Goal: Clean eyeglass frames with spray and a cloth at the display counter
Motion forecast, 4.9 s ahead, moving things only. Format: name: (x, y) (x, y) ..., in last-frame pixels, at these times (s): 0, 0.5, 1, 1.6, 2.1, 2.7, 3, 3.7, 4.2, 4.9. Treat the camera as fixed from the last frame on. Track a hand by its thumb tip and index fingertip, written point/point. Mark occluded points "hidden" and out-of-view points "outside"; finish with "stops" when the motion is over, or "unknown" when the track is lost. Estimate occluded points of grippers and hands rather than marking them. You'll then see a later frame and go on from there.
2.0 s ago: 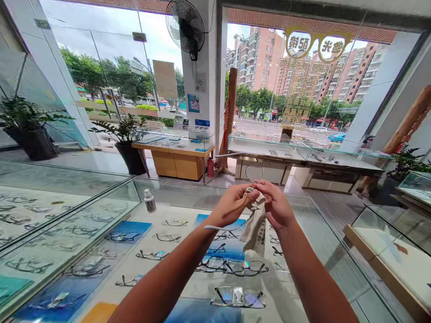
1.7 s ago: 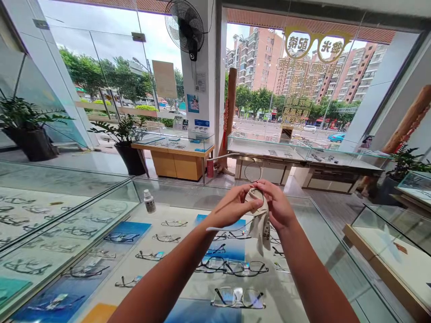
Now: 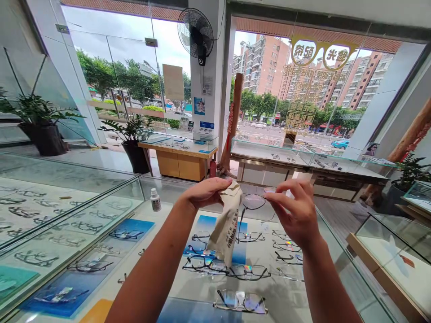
beige cleaning cloth: (227, 223) (229, 232) (250, 224) (261, 219) (263, 214) (263, 213) (263, 203) (262, 198) stops
round thin-rimmed glasses with pale temples: (251, 200) (252, 201) (254, 187) (263, 187) (264, 185) (267, 188) (267, 187) (265, 186) stops
left hand: (234, 180)/(232, 195) (241, 189)/(236, 207) (251, 200)/(251, 206) (269, 212)/(267, 209) (272, 207)/(271, 208) (272, 203)/(268, 209) (273, 196)/(265, 204) (273, 196)/(265, 201) (271, 196)/(265, 197) (268, 195)/(262, 200)
right hand: (272, 196)/(265, 197) (266, 203)/(256, 204) (271, 192)/(268, 192) (267, 187)/(265, 189) (266, 190)/(266, 193) (272, 185)/(269, 193) (268, 188)/(267, 195) (268, 185)/(264, 192) (268, 184)/(264, 189) (266, 186)/(262, 190)

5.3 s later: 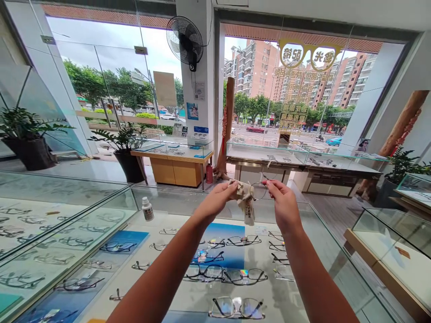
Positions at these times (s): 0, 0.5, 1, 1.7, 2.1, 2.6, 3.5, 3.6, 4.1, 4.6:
beige cleaning cloth: (246, 200) (247, 222) (242, 207) (240, 189) (245, 198) (237, 198) (239, 196) (238, 196) (237, 213) (209, 232)
round thin-rimmed glasses with pale temples: (258, 188) (238, 196) (232, 200) (243, 203) (244, 203) (242, 205) (245, 203) (246, 203) (248, 205) (258, 229)
left hand: (242, 182)/(244, 193) (235, 184)/(239, 192) (235, 183)/(236, 190) (245, 194)/(245, 187) (240, 184)/(242, 190) (244, 190)/(240, 192) (245, 195)/(244, 186) (247, 196)/(242, 189) (237, 184)/(236, 193) unknown
right hand: (266, 181)/(262, 183) (249, 203)/(238, 197) (248, 198)/(239, 196) (242, 200)/(241, 203) (243, 199)/(241, 204) (241, 201)/(239, 205) (247, 195)/(246, 202) (246, 196)/(245, 203) (248, 197)/(249, 203) (269, 231)/(263, 230)

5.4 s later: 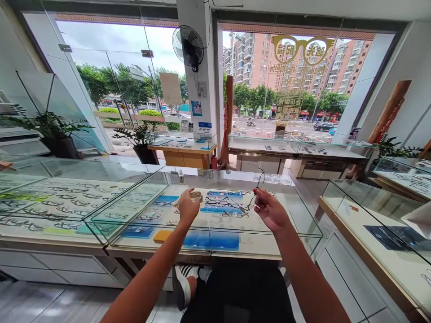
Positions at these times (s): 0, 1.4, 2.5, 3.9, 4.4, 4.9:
beige cleaning cloth: (195, 196) hidden (182, 199) stops
round thin-rimmed glasses with pale temples: (257, 191) (246, 175) (230, 107) (232, 148) stops
left hand: (198, 200)/(196, 191) (213, 174)/(212, 175) (207, 108)/(202, 107) (216, 149)/(216, 146) stops
right hand: (258, 192)/(255, 191) (282, 187)/(281, 177) (257, 112)/(257, 111) (248, 150)/(247, 148) stops

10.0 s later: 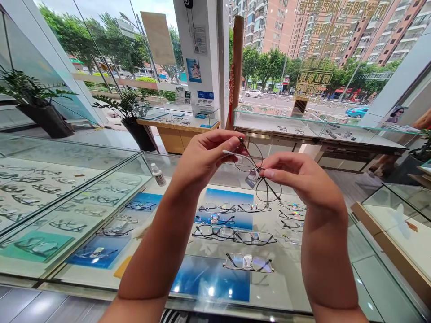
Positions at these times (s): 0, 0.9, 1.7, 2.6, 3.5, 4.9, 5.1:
round thin-rimmed glasses with pale temples: (258, 172) (257, 149) (255, 218) (255, 222) stops
black-framed glasses with tag: (254, 208) (254, 208) (254, 208) (254, 208) (267, 203) (203, 146) (238, 146)
left hand: (242, 137)/(240, 139) (265, 155)/(256, 164) (259, 209)/(256, 213) (256, 217)/(252, 216) (253, 204)/(252, 208) (234, 154)/(235, 163) (248, 156)/(247, 164)
right hand: (261, 173)/(261, 175) (256, 167)/(251, 159) (325, 185)/(333, 196) (328, 181)/(333, 197) (340, 180)/(334, 197) (289, 142)/(263, 164) (268, 157)/(267, 163)

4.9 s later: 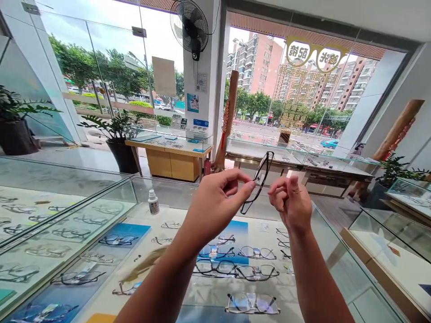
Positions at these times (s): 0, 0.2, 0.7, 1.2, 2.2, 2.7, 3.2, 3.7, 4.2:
black-framed glasses with tag: (257, 182) (270, 182) (282, 175) (282, 174) (282, 177) (270, 171) (266, 173) (268, 173) (280, 172)
left hand: (253, 183)/(251, 191) (263, 185)/(261, 191) (268, 187)/(267, 190) (268, 185)/(268, 190) (264, 180)/(263, 183) (257, 178)/(256, 180) (259, 177)/(256, 181) (261, 180)/(257, 183) (266, 180)/(264, 184)
right hand: (294, 175)/(273, 192) (279, 186)/(277, 191) (273, 189)/(287, 182) (271, 188)/(282, 184) (277, 195)/(288, 187) (283, 183)/(289, 181) (297, 175)/(302, 180) (292, 177)/(291, 171) (274, 178)/(275, 167)

